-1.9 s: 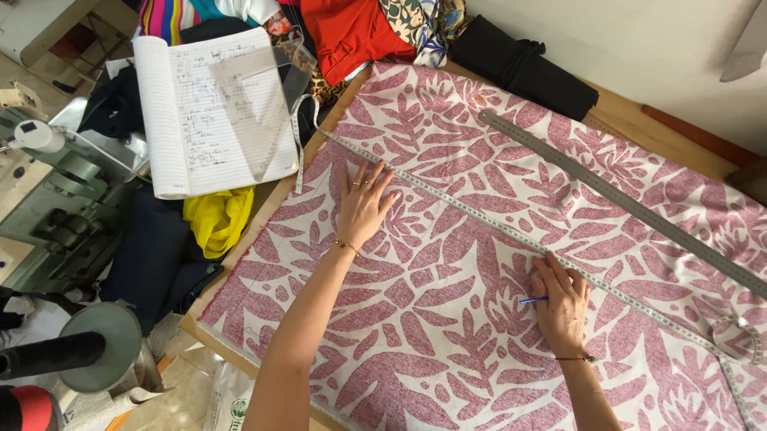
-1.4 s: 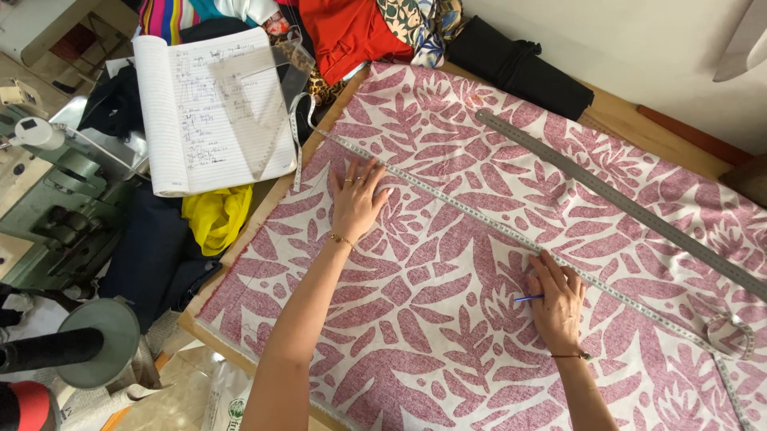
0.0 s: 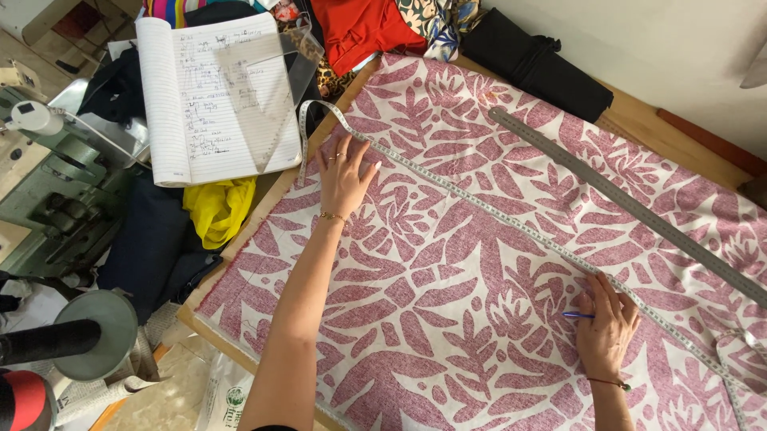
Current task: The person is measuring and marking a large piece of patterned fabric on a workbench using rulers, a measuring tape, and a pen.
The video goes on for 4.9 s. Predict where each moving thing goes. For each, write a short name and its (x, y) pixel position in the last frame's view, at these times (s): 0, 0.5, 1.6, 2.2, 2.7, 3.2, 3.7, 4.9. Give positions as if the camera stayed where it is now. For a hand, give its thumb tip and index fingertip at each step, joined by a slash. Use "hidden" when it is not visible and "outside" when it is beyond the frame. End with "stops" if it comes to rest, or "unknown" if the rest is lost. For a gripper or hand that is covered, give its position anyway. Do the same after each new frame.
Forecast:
blue pen: (580, 315) (580, 316) (577, 318) (539, 297) (645, 354) (673, 367) (680, 366) (726, 343)
white measuring tape: (509, 220) (509, 221) (508, 222) (522, 223) (518, 223) (521, 224) (528, 224) (549, 234)
left hand: (378, 164)/(367, 143) (377, 162)/(363, 142) (375, 161)/(361, 138) (388, 164)/(387, 138) (380, 167)/(379, 142) (380, 163)/(379, 140) (506, 239)/(505, 210) (659, 336)/(674, 325)
right hand: (584, 294)/(590, 277) (583, 293)/(588, 276) (577, 295)/(583, 278) (550, 285)/(569, 262) (651, 341)/(681, 327) (684, 354)/(711, 342) (696, 359)/(721, 347) (715, 336)/(708, 331)

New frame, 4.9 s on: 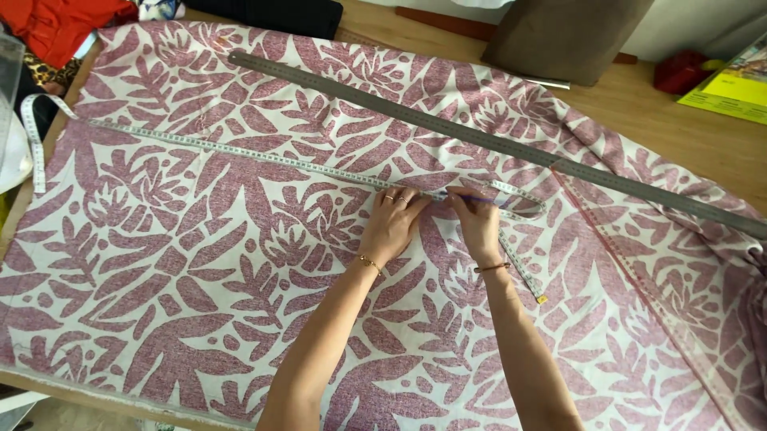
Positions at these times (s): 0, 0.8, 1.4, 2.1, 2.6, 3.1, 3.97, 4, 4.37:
blue pen: (465, 198) (469, 199) (489, 200) (719, 419) outside outside (557, 307) (545, 307) (582, 307)
white measuring tape: (288, 162) (293, 164) (297, 164) (312, 168) (325, 175) (324, 192) (328, 190) stops
transparent red ruler: (647, 293) (647, 293) (647, 293) (652, 296) (650, 287) (683, 252) (609, 164) stops
left hand: (421, 215)/(428, 199) (420, 216)/(429, 200) (423, 218)/(431, 201) (433, 219)/(443, 204) (426, 216)/(438, 203) (424, 230)/(435, 214) stops
right hand: (454, 195)/(452, 193) (447, 194)/(453, 202) (467, 196)/(463, 200) (710, 405)/(724, 397) (730, 418)/(760, 409) outside (544, 294)/(546, 282) (541, 298)/(538, 287) (574, 294)/(578, 296)

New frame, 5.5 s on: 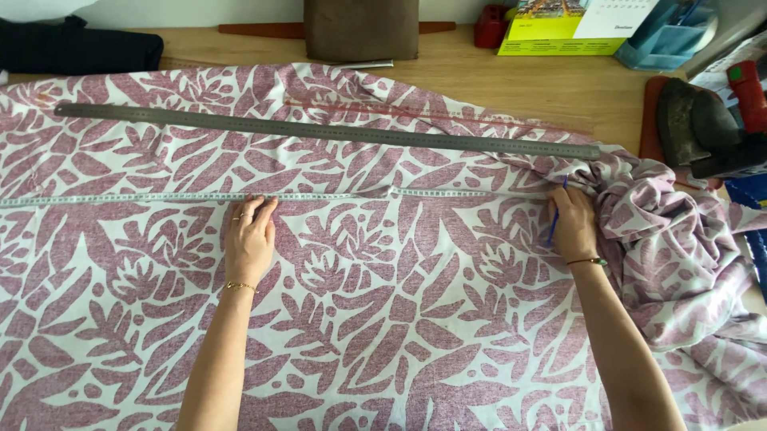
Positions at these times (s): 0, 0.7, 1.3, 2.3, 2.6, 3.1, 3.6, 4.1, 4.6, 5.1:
blue pen: (556, 215) (658, 168) (607, 240) (394, 209) (434, 213) (545, 190) (486, 206) (360, 229) (494, 232) (539, 230)
white measuring tape: (146, 198) (163, 195) (166, 193) (131, 202) (136, 200) (140, 198) (134, 196) (129, 196) (146, 193) (151, 198)
right hand: (552, 201)/(553, 197) (653, 158)/(659, 160) (601, 223)/(602, 220) (372, 210)/(385, 201) (408, 220)/(425, 212) (512, 194)/(529, 189) (473, 192)/(479, 186) (350, 219)/(352, 194) (479, 226)/(482, 201) (522, 224)/(526, 200)

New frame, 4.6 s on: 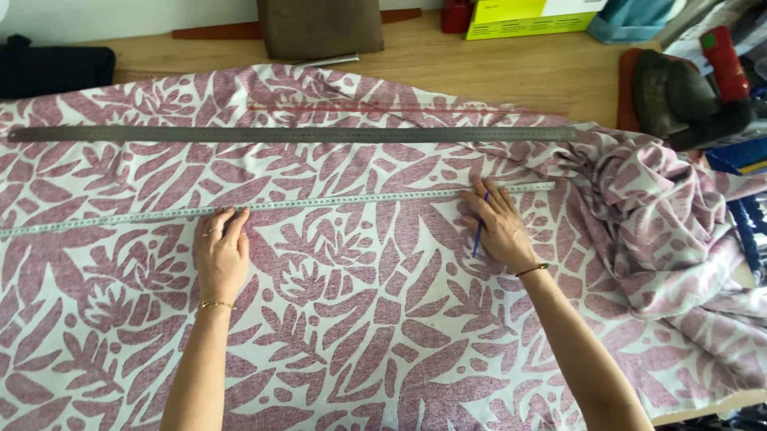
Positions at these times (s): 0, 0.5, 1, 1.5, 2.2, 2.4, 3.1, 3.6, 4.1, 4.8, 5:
blue pen: (481, 223) (525, 216) (534, 213) (532, 219) (530, 215) (554, 211) (602, 169) (594, 180) (609, 172) (604, 192) (603, 194)
white measuring tape: (114, 219) (120, 224) (115, 218) (136, 216) (209, 202) (205, 200) (181, 202) (185, 199) (183, 200) (192, 198) (196, 198)
pink and white leaf-patterned fabric: (318, 254) (318, 254) (318, 254) (318, 254) (318, 254) (318, 254) (376, 240) (379, 238) stops
left hand: (243, 230)/(247, 211) (247, 232)/(250, 213) (258, 225)/(260, 206) (308, 203)/(306, 189) (509, 197)/(519, 175) (505, 199)/(518, 181) (509, 203)/(523, 178) (513, 201)/(533, 176) (514, 201)/(534, 176) (517, 200)/(538, 175) (523, 201)/(540, 176)
right hand: (465, 219)/(465, 192) (508, 212)/(510, 187) (518, 206)/(520, 182) (522, 204)/(525, 179) (520, 201)/(528, 176) (554, 195)/(548, 180) (604, 160)/(597, 153) (589, 173)/(598, 161) (606, 153)/(611, 151) (589, 180)/(599, 169) (603, 174)/(611, 174)

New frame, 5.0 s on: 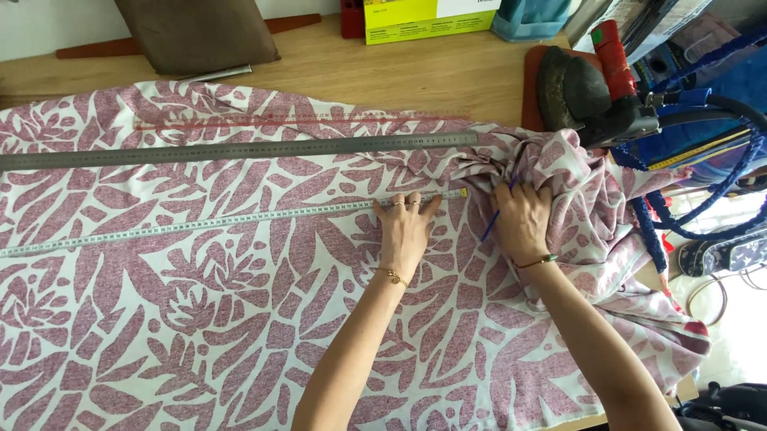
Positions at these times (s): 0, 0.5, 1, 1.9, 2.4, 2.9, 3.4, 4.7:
blue pen: (496, 213) (495, 202) (467, 233) (468, 237) (472, 235) (510, 199) (501, 186) (487, 214)
left hand: (424, 222)/(437, 197) (424, 224)/(439, 196) (426, 223)/(439, 196) (436, 222)/(437, 200) (435, 217)/(451, 195) (436, 219)/(454, 192) (437, 216)/(456, 191) (437, 218)/(441, 193)
right hand: (495, 194)/(503, 192) (496, 187)/(495, 184) (448, 230)/(461, 224) (457, 226)/(467, 221) (463, 223)/(465, 216) (487, 192)/(489, 194) (484, 183)/(488, 187) (476, 190)/(469, 190)

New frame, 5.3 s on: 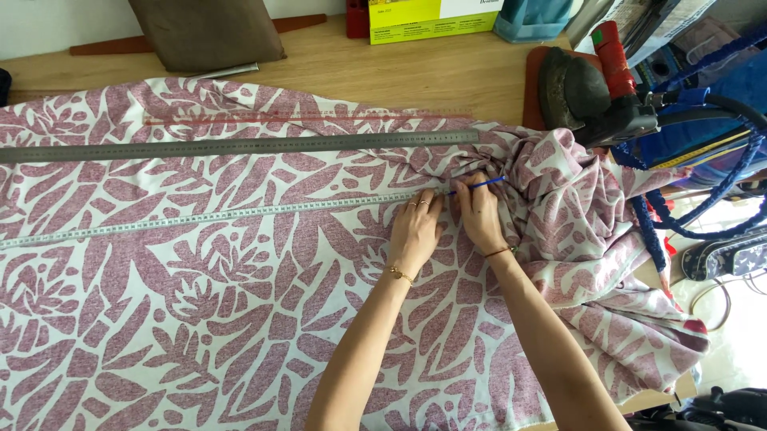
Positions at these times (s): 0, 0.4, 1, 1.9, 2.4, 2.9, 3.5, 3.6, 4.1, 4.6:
blue pen: (477, 186) (475, 184) (475, 183) (476, 179) (412, 189) (369, 190) (368, 190) (378, 186) (380, 177) (377, 185)
white measuring tape: (38, 239) (38, 239) (38, 241) (18, 246) (17, 241) (15, 240) (10, 239) (13, 238) outside outside
left hand: (435, 223)/(438, 195) (436, 224)/(438, 195) (434, 223)/(437, 196) (348, 226)/(335, 204) (346, 228)/(338, 209) (342, 228)/(335, 209) (341, 227)/(334, 209) (342, 227)/(334, 209) (287, 232)/(274, 213) (262, 239)/(254, 219)
right hand: (461, 184)/(465, 188) (457, 183)/(464, 188) (457, 181)/(462, 186) (458, 178)/(459, 184) (384, 193)/(391, 195) (350, 191)/(359, 197) (350, 191)/(358, 196) (355, 186)/(360, 192) (359, 178)/(363, 183) (354, 182)/(360, 189)

